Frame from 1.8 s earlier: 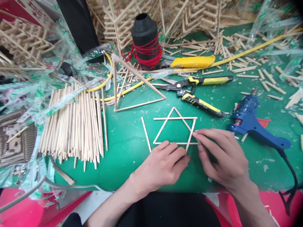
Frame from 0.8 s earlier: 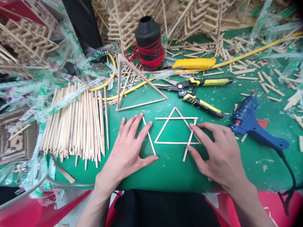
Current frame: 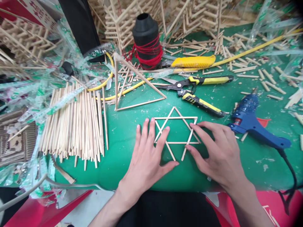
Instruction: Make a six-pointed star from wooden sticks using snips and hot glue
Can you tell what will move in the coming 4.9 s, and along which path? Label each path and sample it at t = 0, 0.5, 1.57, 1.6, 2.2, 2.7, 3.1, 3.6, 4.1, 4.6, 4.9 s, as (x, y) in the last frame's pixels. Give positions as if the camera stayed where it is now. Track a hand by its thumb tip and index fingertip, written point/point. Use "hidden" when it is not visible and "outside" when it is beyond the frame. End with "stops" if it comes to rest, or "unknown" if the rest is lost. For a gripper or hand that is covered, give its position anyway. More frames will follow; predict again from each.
left hand: (173, 158)/(168, 127) (178, 158)/(168, 125) (177, 156)/(166, 124) (177, 156)/(166, 125) (180, 161)/(168, 124) (185, 153)/(176, 123) (187, 151)/(178, 123) unknown
right hand: (188, 143)/(191, 126) (187, 143)/(191, 126) (186, 143)/(193, 126) (186, 143)/(193, 126) (187, 143)/(198, 124) (189, 146)/(195, 125) (187, 146)/(191, 128) stops

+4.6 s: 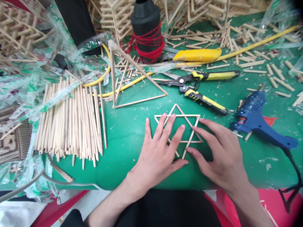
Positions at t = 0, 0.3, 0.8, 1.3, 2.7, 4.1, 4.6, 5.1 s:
left hand: (186, 157)/(184, 126) (186, 157)/(187, 129) (186, 157)/(192, 136) (186, 157)/(191, 133) (187, 157)/(187, 131) (174, 147)/(171, 124) (173, 148)/(168, 123) (166, 142)/(161, 120)
right hand: (189, 145)/(193, 128) (189, 144)/(194, 128) (190, 144)/(193, 128) (190, 144)/(194, 128) (196, 140)/(198, 128) (200, 139)/(201, 124) (200, 138)/(201, 124) (207, 140)/(204, 134)

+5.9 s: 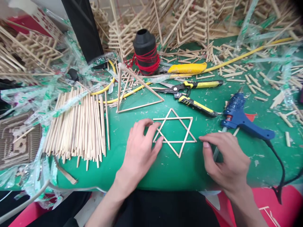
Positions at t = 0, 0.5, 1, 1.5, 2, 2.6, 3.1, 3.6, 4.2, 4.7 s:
long wooden stick: (107, 120) (107, 120) (107, 120) (107, 120) (107, 120) (107, 120) (107, 120) (106, 118) (96, 115) (171, 147)
left hand: (158, 134)/(159, 124) (169, 148)/(165, 129) (158, 140)/(162, 134) (164, 142)/(161, 127) (173, 155)/(168, 133) (173, 153)/(167, 134) (173, 153)/(168, 134) (111, 126)/(111, 120) (97, 121)/(95, 110) (161, 150)/(177, 142)
right hand: (204, 143)/(200, 141) (195, 152)/(190, 151) (199, 151)/(192, 151) (200, 151)/(193, 151) (199, 152)/(192, 151) (199, 151)/(192, 150) (198, 151)/(192, 151) (198, 151)/(192, 152) (201, 154)/(195, 154) (188, 167)/(183, 154)

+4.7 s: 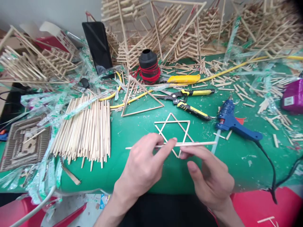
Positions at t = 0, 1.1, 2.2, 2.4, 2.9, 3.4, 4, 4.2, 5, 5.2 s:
short wooden stick: (166, 141) (163, 145) (133, 132) (133, 128) stops
long wooden stick: (171, 145) (217, 137) (196, 118) (191, 118) (189, 118) (196, 113) (203, 118) (201, 116) (190, 118) (190, 118)
left hand: (163, 147)/(176, 140) (165, 138)/(163, 145) (133, 124)/(133, 130) (148, 129)/(150, 121) (160, 118)/(163, 118) (158, 118)/(162, 118) (167, 115)/(167, 119) stops
right hand: (186, 162)/(181, 149) (211, 114)/(210, 110) (201, 108)/(198, 106) (195, 119)/(190, 113) (190, 120)/(190, 110) (197, 121)/(190, 117) (202, 119)/(198, 116) (201, 118)/(197, 115) (176, 117)/(176, 120) (177, 115)/(176, 119)

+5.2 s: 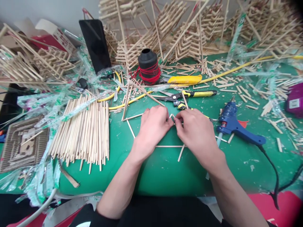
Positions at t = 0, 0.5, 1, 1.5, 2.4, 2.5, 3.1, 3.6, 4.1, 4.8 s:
partial star frame of glued sticks: (173, 134) (173, 134) (174, 134) (172, 136) (168, 126) (173, 126) (174, 128) (170, 126) stops
long wooden stick: (190, 121) (192, 122) (196, 128) (198, 131) (250, 111) (250, 113) (252, 140) (222, 149) (199, 142) (189, 141)
left hand: (169, 118)/(166, 122) (171, 120)/(172, 119) (171, 119)/(168, 124) (169, 121)/(168, 125) (161, 119)/(155, 122) (164, 119)/(160, 124) (162, 143)/(163, 124) (160, 138)/(161, 130) (156, 134)/(157, 135) (151, 133)/(160, 131)
right hand: (178, 118)/(176, 122) (179, 119)/(177, 122) (196, 114)/(191, 113) (210, 117)/(197, 108) (244, 114)/(268, 106) (239, 117)/(261, 106) (267, 138)/(238, 137) (202, 145)/(210, 147) (210, 148)/(212, 147) (196, 146)/(192, 144)

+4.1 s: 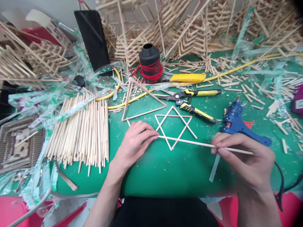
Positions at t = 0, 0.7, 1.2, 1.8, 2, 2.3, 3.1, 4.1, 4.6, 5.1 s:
partial star frame of glued sticks: (173, 127) (173, 127) (175, 130) (167, 145) (164, 144) stops
long wooden stick: (205, 144) (194, 143) (194, 141) (178, 135) (173, 134) (177, 128) (182, 134) (182, 136) stops
left hand: (158, 136)/(160, 136) (154, 134)/(163, 132) (156, 128)/(164, 115) (167, 179)/(173, 183) (159, 159)/(164, 154) (166, 156)/(170, 153) (175, 153)/(175, 133) (171, 153)/(176, 136) (160, 157)/(156, 139) (162, 156)/(154, 135)
right hand: (216, 151)/(219, 150) (200, 148)/(196, 146) (197, 145)/(195, 142) (179, 137)/(171, 131) (174, 135)/(165, 130) (182, 132)/(176, 125) (185, 137)/(183, 135) (184, 139)/(181, 137) stops

